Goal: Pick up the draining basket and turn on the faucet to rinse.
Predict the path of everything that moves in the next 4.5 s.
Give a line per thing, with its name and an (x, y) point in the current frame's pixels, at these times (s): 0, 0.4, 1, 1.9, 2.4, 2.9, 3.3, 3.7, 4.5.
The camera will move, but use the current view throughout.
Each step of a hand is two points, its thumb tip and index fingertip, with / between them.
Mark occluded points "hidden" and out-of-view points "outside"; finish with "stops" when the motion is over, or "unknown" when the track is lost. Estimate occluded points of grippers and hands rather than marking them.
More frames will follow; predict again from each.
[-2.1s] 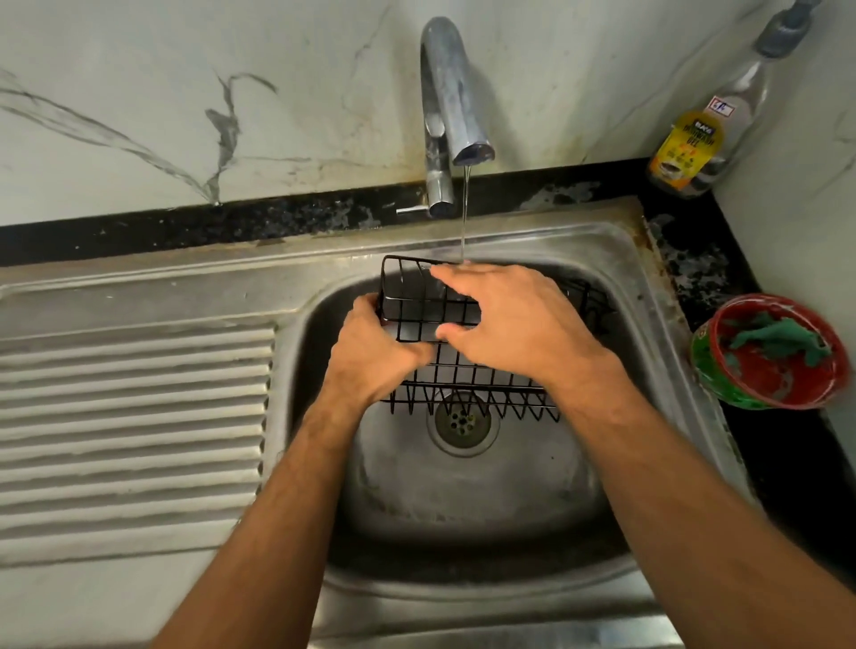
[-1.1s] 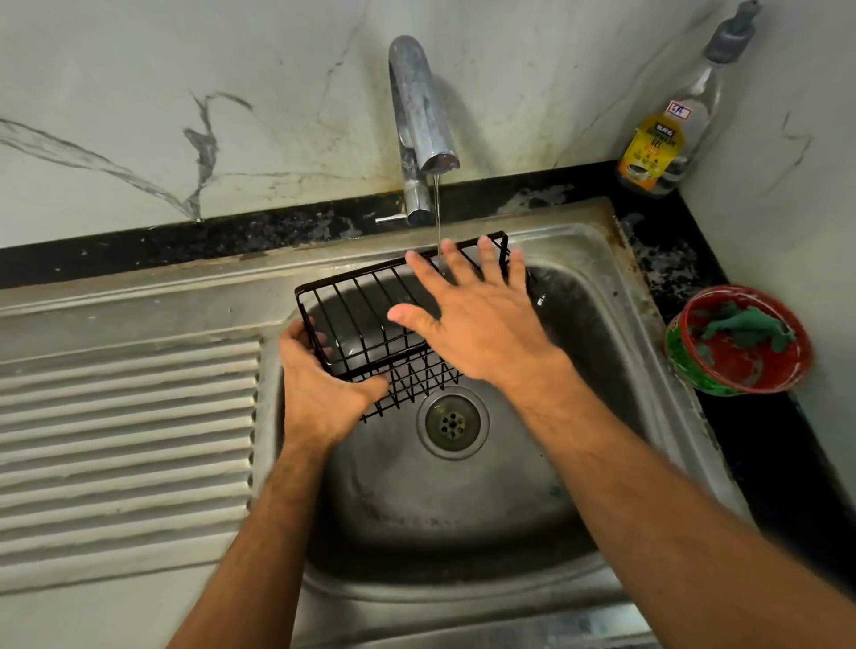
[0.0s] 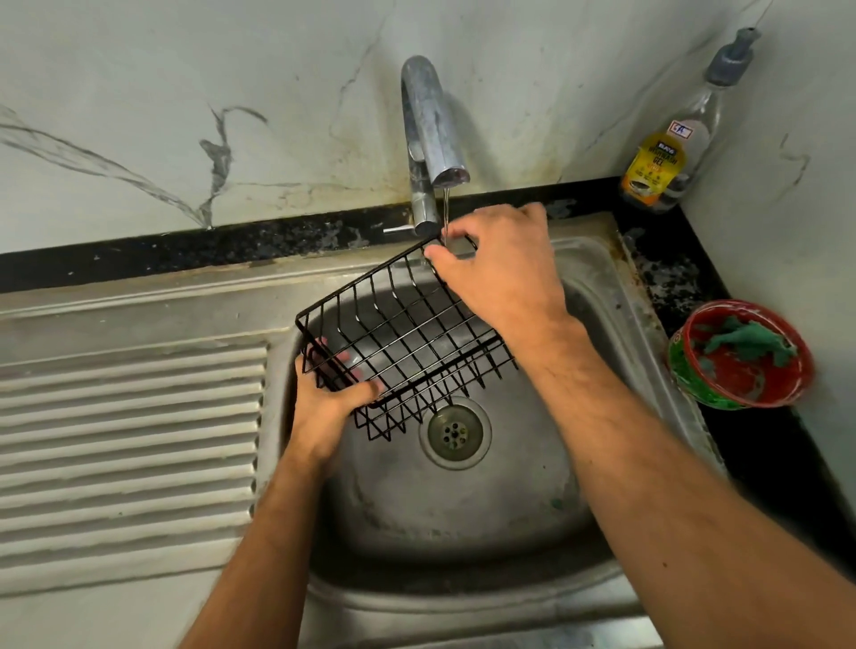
black wire draining basket: (415, 332) (432, 334) (423, 336) (442, 341) (420, 348) (415, 338) (411, 340) (417, 339) (440, 352)
left hand: (385, 391)/(345, 353) (353, 335)/(315, 289) (347, 331)/(341, 309) (489, 283)/(475, 243) (431, 294)/(400, 256) (409, 287)/(367, 267) (402, 296)/(355, 278) (395, 320)/(363, 311) (461, 352)/(405, 288)
right hand: (425, 241)/(443, 232) (472, 240)/(483, 272) (469, 311)/(506, 249) (523, 311)/(516, 291) (443, 292)/(408, 212) (435, 253)/(405, 194) (432, 273)/(415, 213) (446, 271)/(434, 201) (489, 309)/(456, 280)

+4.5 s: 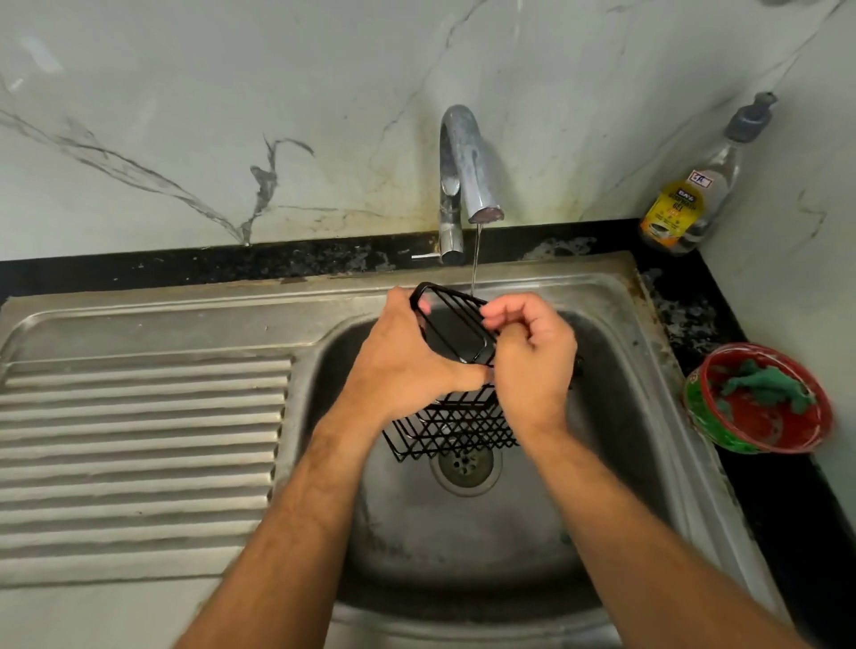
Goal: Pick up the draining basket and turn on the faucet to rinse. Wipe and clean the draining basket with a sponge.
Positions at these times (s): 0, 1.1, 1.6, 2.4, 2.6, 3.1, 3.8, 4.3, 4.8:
black wire draining basket: (461, 375) (457, 386) (448, 409) (469, 395) (465, 395) (483, 441) (472, 487) (509, 502) (512, 503)
chrome faucet lever handle: (427, 256) (427, 256) (427, 256) (429, 257) (441, 243) (451, 238) stops
left hand: (483, 376)/(432, 312) (432, 422)/(401, 331) (483, 427)/(477, 319) (517, 396)/(505, 289) (509, 392)/(497, 283) (531, 472)/(542, 366) (478, 508)/(484, 386) (525, 515)/(510, 381) (518, 526)/(510, 394)
right hand: (511, 337)/(482, 307) (486, 304)/(470, 342) (475, 289)/(454, 265) (432, 264)/(422, 257) (441, 254)/(432, 250) (542, 341)/(533, 329) (545, 487)/(524, 437) (622, 451)/(604, 431) (759, 386)/(757, 365)

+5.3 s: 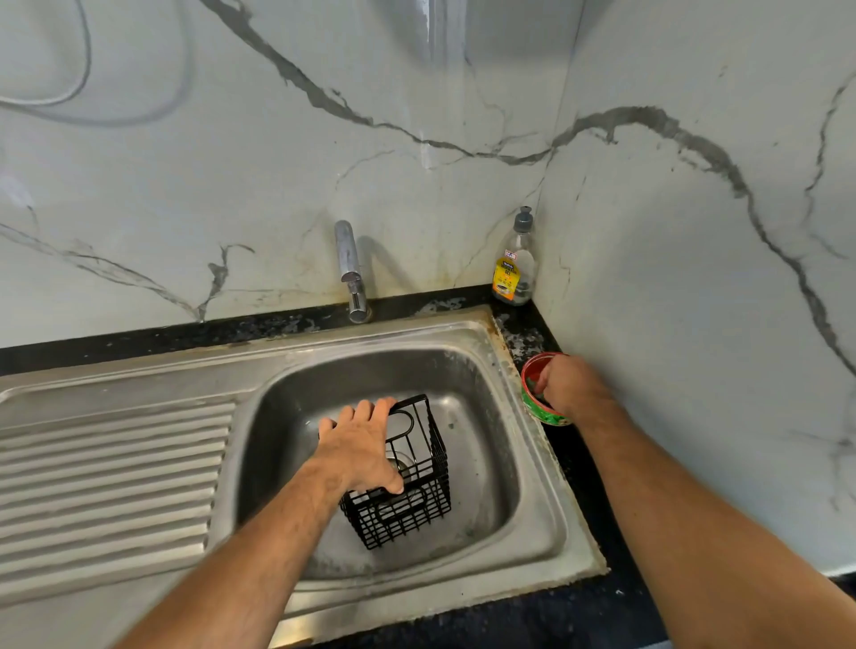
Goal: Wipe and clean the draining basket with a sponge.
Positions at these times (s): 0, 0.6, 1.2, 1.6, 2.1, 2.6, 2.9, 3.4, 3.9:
black wire draining basket: (399, 474) (399, 473) (400, 470) (395, 471) (381, 478) (380, 487) (378, 487) (376, 482) (385, 478)
green scrub sponge: hidden hidden (539, 364) (541, 379) (400, 410) (348, 437) (350, 433) (371, 419) (404, 410)
left hand: (400, 487)/(392, 400) (404, 491)/(392, 402) (407, 487)/(395, 397) (406, 487)/(394, 395) (384, 485)/(343, 445) (377, 485)/(340, 462) (373, 487)/(345, 465) (376, 479)/(343, 460) (376, 479)/(345, 459)
right hand: (538, 391)/(540, 386) (537, 384)/(547, 378) (538, 372)/(541, 359) (536, 395)/(546, 373) (402, 421)/(392, 408) (351, 437)/(334, 427) (359, 438)/(341, 431) (391, 433)/(370, 422) (405, 419)/(385, 412)

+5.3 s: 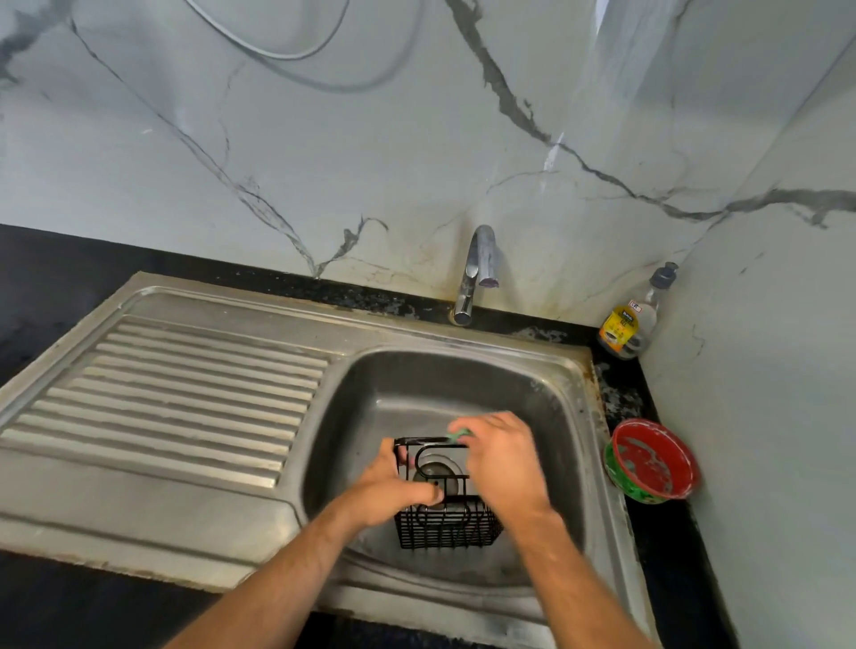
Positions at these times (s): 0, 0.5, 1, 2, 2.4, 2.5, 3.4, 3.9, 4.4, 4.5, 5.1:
black wire draining basket: (452, 494) (450, 495) (455, 488) (449, 489) (453, 490) (452, 486) (455, 481) (455, 477) (459, 465) (460, 465) (454, 445)
green scrub sponge: (461, 434) (449, 440) (422, 455) (457, 457) (464, 469) (481, 467) (503, 436) (497, 424) (490, 444) (468, 458) (451, 460)
left hand: (441, 498)/(412, 465) (449, 490)/(423, 454) (446, 484)/(421, 451) (447, 488)/(422, 455) (446, 487)/(421, 455) (448, 484)/(422, 454) (451, 470)/(421, 447) (453, 465)/(421, 454) (435, 475)/(428, 473) (433, 477)/(435, 475) (436, 476)/(436, 487)
right hand: (478, 443)/(461, 428) (460, 485)/(449, 447) (442, 482)/(420, 454) (460, 462)/(441, 451) (478, 468)/(455, 470) (498, 468)/(473, 467) (508, 437)/(494, 431) (505, 428)/(496, 413) (491, 458)/(476, 436) (470, 467)/(458, 445) (453, 493)/(448, 469)

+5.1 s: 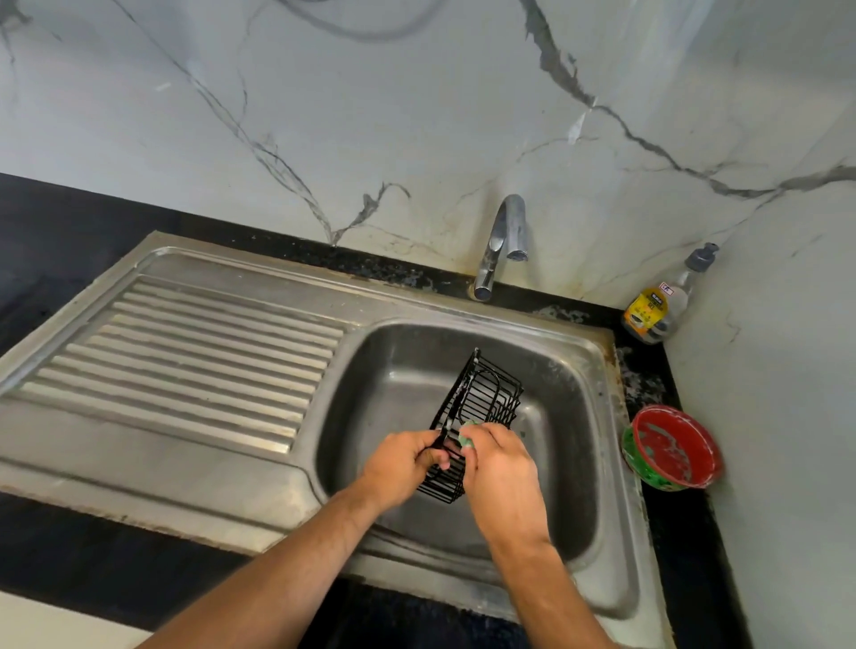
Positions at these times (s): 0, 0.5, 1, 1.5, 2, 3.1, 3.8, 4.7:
black wire draining basket: (469, 422) (467, 422) (462, 425) (458, 439) (466, 447) (471, 449) (464, 452) (471, 459)
green scrub sponge: (467, 436) (486, 452) (489, 457) (441, 453) (474, 431) (467, 461) (499, 422) (482, 455)
left hand: (450, 451)/(450, 462) (443, 453)/(446, 466) (430, 447)/(436, 462) (410, 418)/(417, 429) (429, 428)/(424, 429) (422, 442)/(422, 434) (421, 431)/(422, 436) (425, 440)/(427, 440)
right hand: (467, 469)/(464, 445) (479, 471)/(475, 450) (479, 461)/(473, 443) (434, 454)/(430, 447) (466, 428)/(465, 407) (467, 466)/(465, 452) (493, 423)/(501, 412) (471, 458)/(484, 472)

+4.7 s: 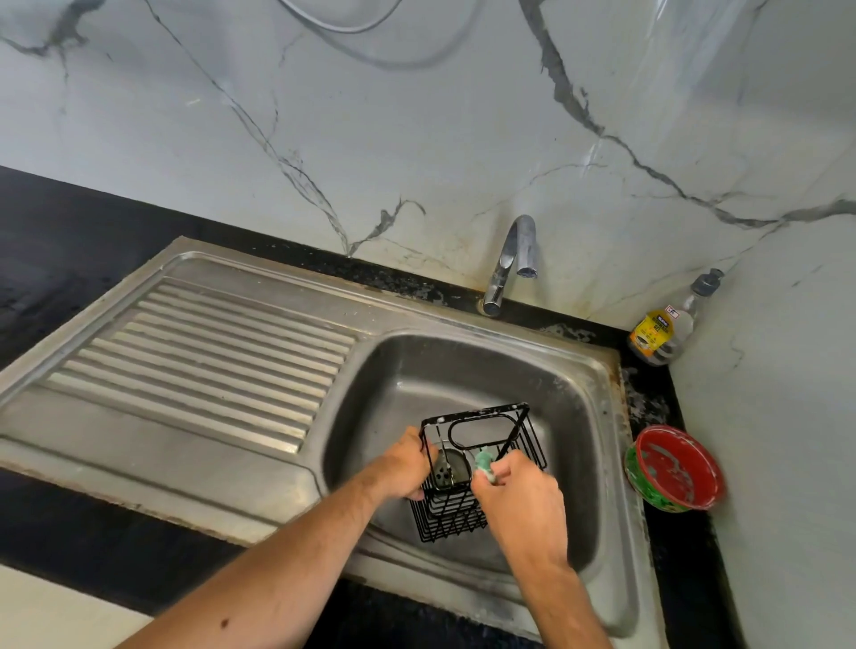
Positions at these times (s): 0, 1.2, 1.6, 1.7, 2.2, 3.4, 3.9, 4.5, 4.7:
black wire draining basket: (475, 470) (469, 470) (471, 480) (471, 480) (469, 480) (456, 475) (457, 471) (467, 490) (463, 485)
green scrub sponge: (486, 464) (493, 446) (493, 467) (490, 465) (512, 460) (507, 458) (524, 465) (523, 466) (522, 454)
right hand: (475, 467)/(487, 481) (490, 446)/(502, 473) (488, 466)/(523, 494) (487, 466)/(514, 498) (506, 455)/(520, 492) (505, 456)/(511, 461) (528, 455)/(517, 467) (528, 450)/(530, 472) (521, 446)/(524, 466)

